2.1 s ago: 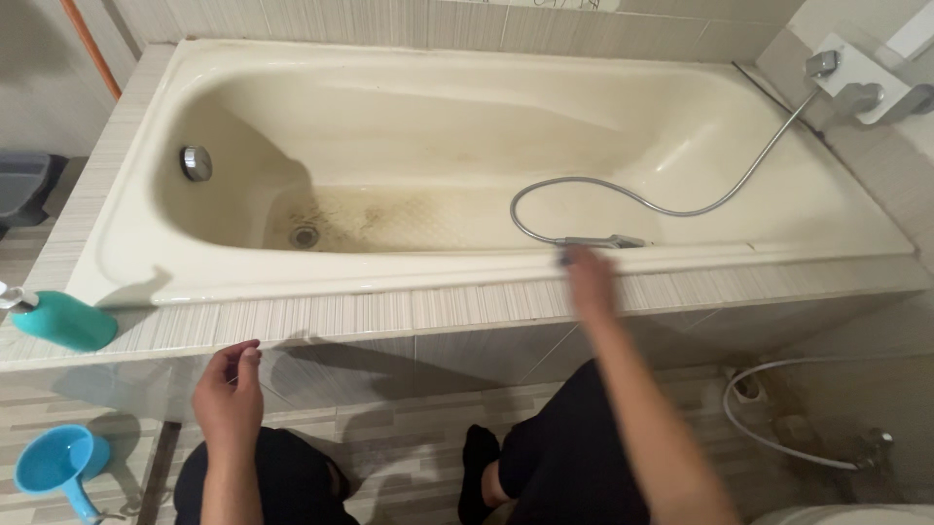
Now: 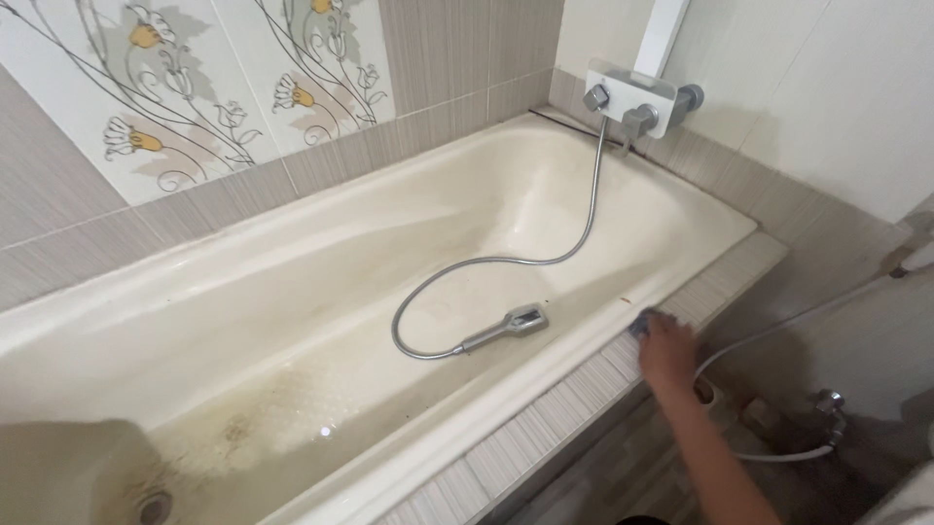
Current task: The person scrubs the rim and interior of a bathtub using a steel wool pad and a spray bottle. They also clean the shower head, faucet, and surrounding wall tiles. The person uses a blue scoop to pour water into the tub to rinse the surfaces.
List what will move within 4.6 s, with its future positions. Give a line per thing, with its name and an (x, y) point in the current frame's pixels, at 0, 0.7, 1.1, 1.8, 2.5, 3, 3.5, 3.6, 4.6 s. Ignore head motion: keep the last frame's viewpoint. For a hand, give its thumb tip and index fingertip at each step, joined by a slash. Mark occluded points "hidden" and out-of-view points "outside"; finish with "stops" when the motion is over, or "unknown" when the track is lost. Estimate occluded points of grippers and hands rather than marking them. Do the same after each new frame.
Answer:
dark steel wool pad: (642, 324) (576, 359) (655, 316) (650, 350) (727, 151) outside outside outside outside
left hand: (219, 493)/(193, 481) (252, 464)/(205, 451) (261, 340)/(198, 327) (424, 334)/(395, 308) (434, 226)/(409, 202) (554, 57)/(536, 35) outside outside outside
right hand: (643, 336)/(651, 317) (584, 368)/(583, 350) (662, 328)/(664, 321) (641, 352)/(648, 337) (732, 133)/(725, 138) outside outside outside outside

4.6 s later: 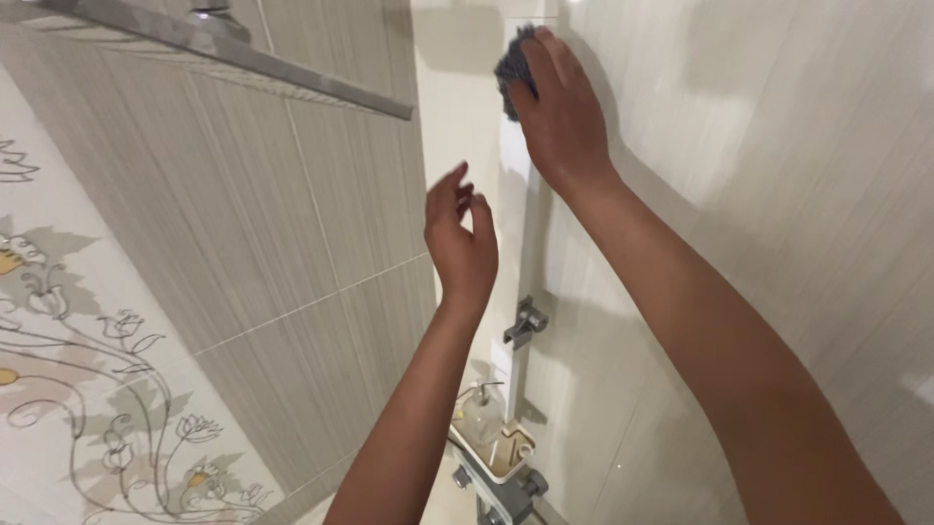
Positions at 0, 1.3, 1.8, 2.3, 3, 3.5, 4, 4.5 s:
dark steel wool pad: (517, 67) (517, 169) (512, 159) (513, 87) outside outside outside outside
left hand: (475, 196)/(464, 166) (543, 267)/(491, 243) (349, 205)/(351, 197) (199, 24)/outside outside outside outside outside
right hand: (518, 99)/(526, 68) (511, 197)/(503, 171) (501, 179)/(495, 161) (508, 90)/(515, 74) outside outside outside outside

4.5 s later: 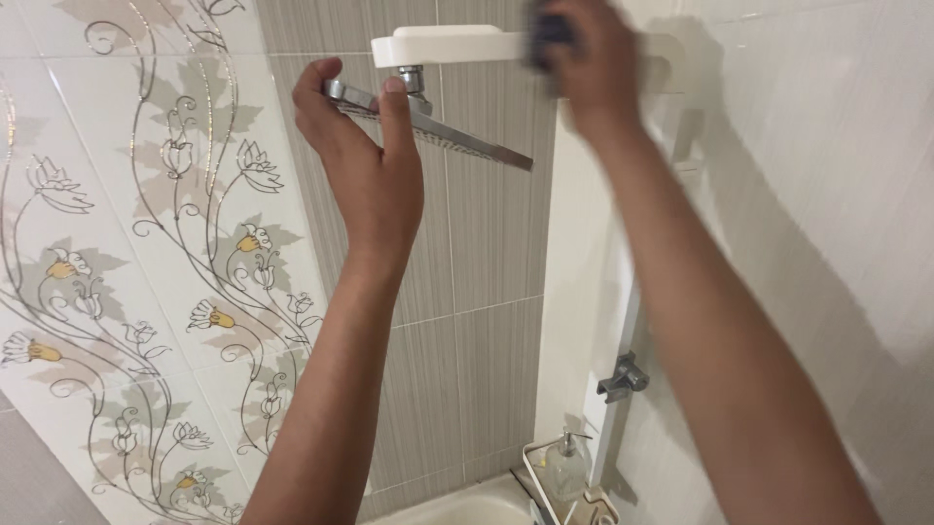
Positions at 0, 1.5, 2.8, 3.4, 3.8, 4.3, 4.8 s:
dark steel wool pad: (547, 39) (430, 61) (664, 150) (650, 190) (657, 171) (659, 150) (634, 260)
left hand: (393, 89)/(331, 63) (391, 82)/(328, 65) (392, 95)/(368, 57) (453, 240)/(406, 192) (509, 422)/(486, 386) (567, 434)/(553, 403) (601, 399)/(577, 365)
right hand: (555, 48)/(552, 7) (449, 90)/(441, 39) (662, 158)/(685, 133) (641, 204)/(664, 178) (653, 198)/(669, 162) (655, 177)/(675, 139) (631, 265)/(650, 244)

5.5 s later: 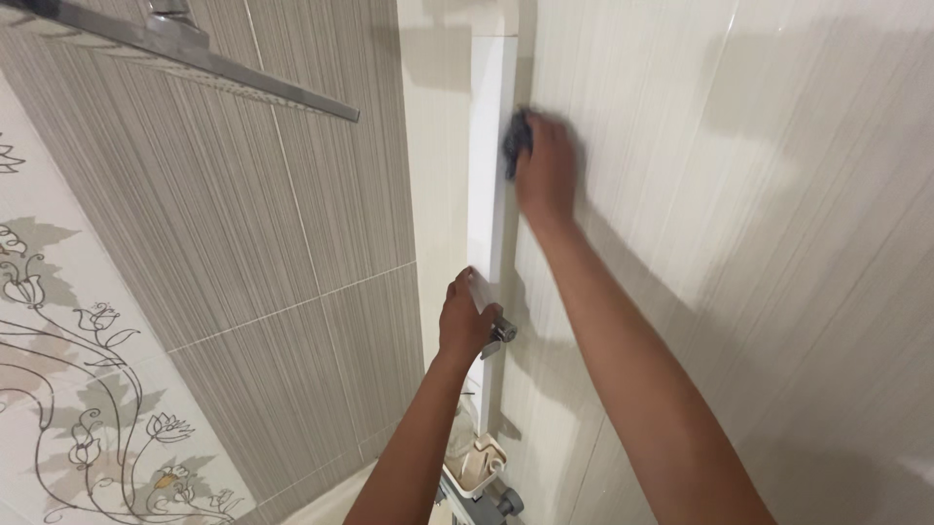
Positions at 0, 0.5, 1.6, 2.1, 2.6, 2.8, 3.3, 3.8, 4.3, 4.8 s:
dark steel wool pad: (518, 141) (493, 126) (492, 278) (507, 277) (533, 300) (533, 319) (528, 338) (532, 339) (536, 343) (543, 329)
left hand: (495, 309)/(465, 270) (481, 347)/(457, 320) (411, 510)/(398, 484) outside/(398, 499) outside/(395, 503) (413, 520)/(403, 495) (506, 357)/(482, 339) (499, 351)/(487, 338) (502, 355)/(490, 352) (507, 335)/(489, 337)
right hand: (527, 148)/(533, 119) (483, 143)/(486, 128) (504, 293)/(488, 282) (518, 287)/(506, 265) (538, 311)/(532, 294) (534, 327)/(529, 307) (533, 341)/(534, 321) (533, 335)/(536, 313) (540, 347)/(540, 323) (543, 342)/(547, 321)

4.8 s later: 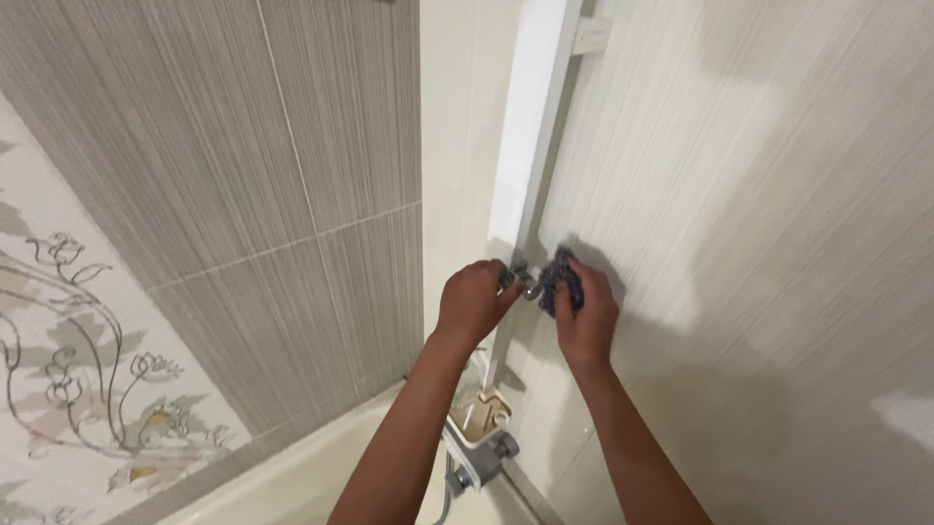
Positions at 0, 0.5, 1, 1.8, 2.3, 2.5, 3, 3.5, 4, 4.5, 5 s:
dark steel wool pad: (560, 281) (520, 293) (506, 317) (505, 161) (495, 284) (499, 287) (494, 284) (490, 303) (487, 339) (480, 336) (479, 345)
clear pump soap dispenser: (470, 379) (470, 379) (470, 379) (470, 379) (470, 379) (470, 379) (470, 379) (455, 381) (375, 487) outside outside
left hand: (521, 287)/(501, 287) (447, 342)/(451, 330) (422, 396)/(427, 383) (412, 472)/(418, 458) (410, 493)/(417, 480) (415, 493)/(421, 479) (427, 478)/(424, 462) (479, 383)/(450, 354) (394, 494)/(355, 476) outside/(359, 513) outside/(376, 509)
right hand: (559, 295)/(565, 273) (512, 308)/(518, 286) (503, 327)/(504, 303) (495, 184)/(497, 182) (468, 304)/(472, 288) (468, 312)/(471, 303) (478, 312)/(480, 301) (480, 332)/(482, 322) (472, 365)/(472, 360) (460, 358)/(460, 351) (468, 365)/(468, 356)

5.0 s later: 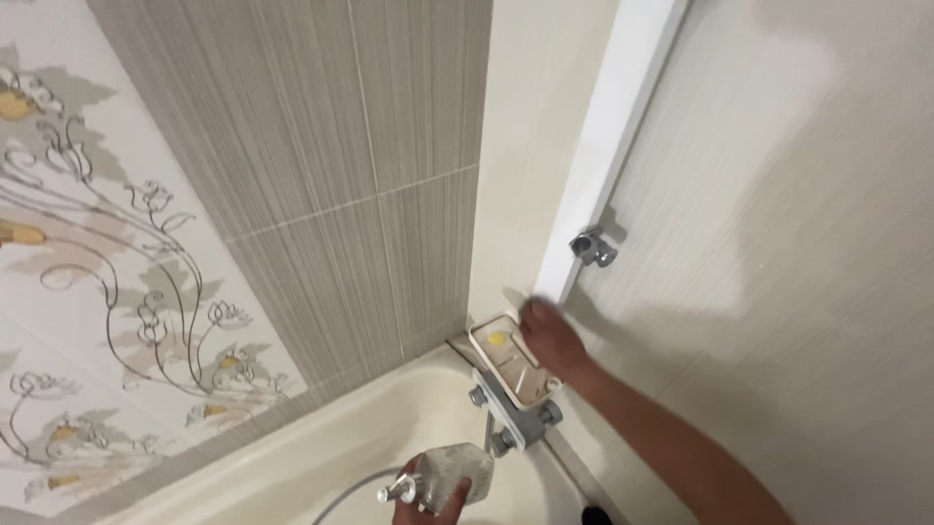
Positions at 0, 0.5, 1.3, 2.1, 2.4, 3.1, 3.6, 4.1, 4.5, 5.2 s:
dark steel wool pad: (536, 308) (555, 323) (563, 291) (551, 312) (557, 300) (552, 367) (566, 372) (556, 397) (510, 458) (480, 378)
clear pump soap dispenser: (445, 477) (499, 414) (510, 360) (508, 341) (514, 348) (521, 341) stops
left hand: (463, 484)/(428, 453) (519, 426)/(478, 393) (535, 371)/(497, 339) (529, 351)/(493, 322) (530, 366)/(493, 320) (530, 369)/(498, 315) (505, 509)/(469, 461) outside outside outside/(422, 524)
right hand: (523, 326)/(523, 318) (553, 325)/(569, 310) (562, 293)/(580, 279) (550, 311)/(569, 296) (564, 306)/(566, 293) (560, 366)/(555, 358) (569, 374)/(575, 361) (558, 404)/(565, 389) (513, 468)/(513, 451) (484, 384)/(484, 377)

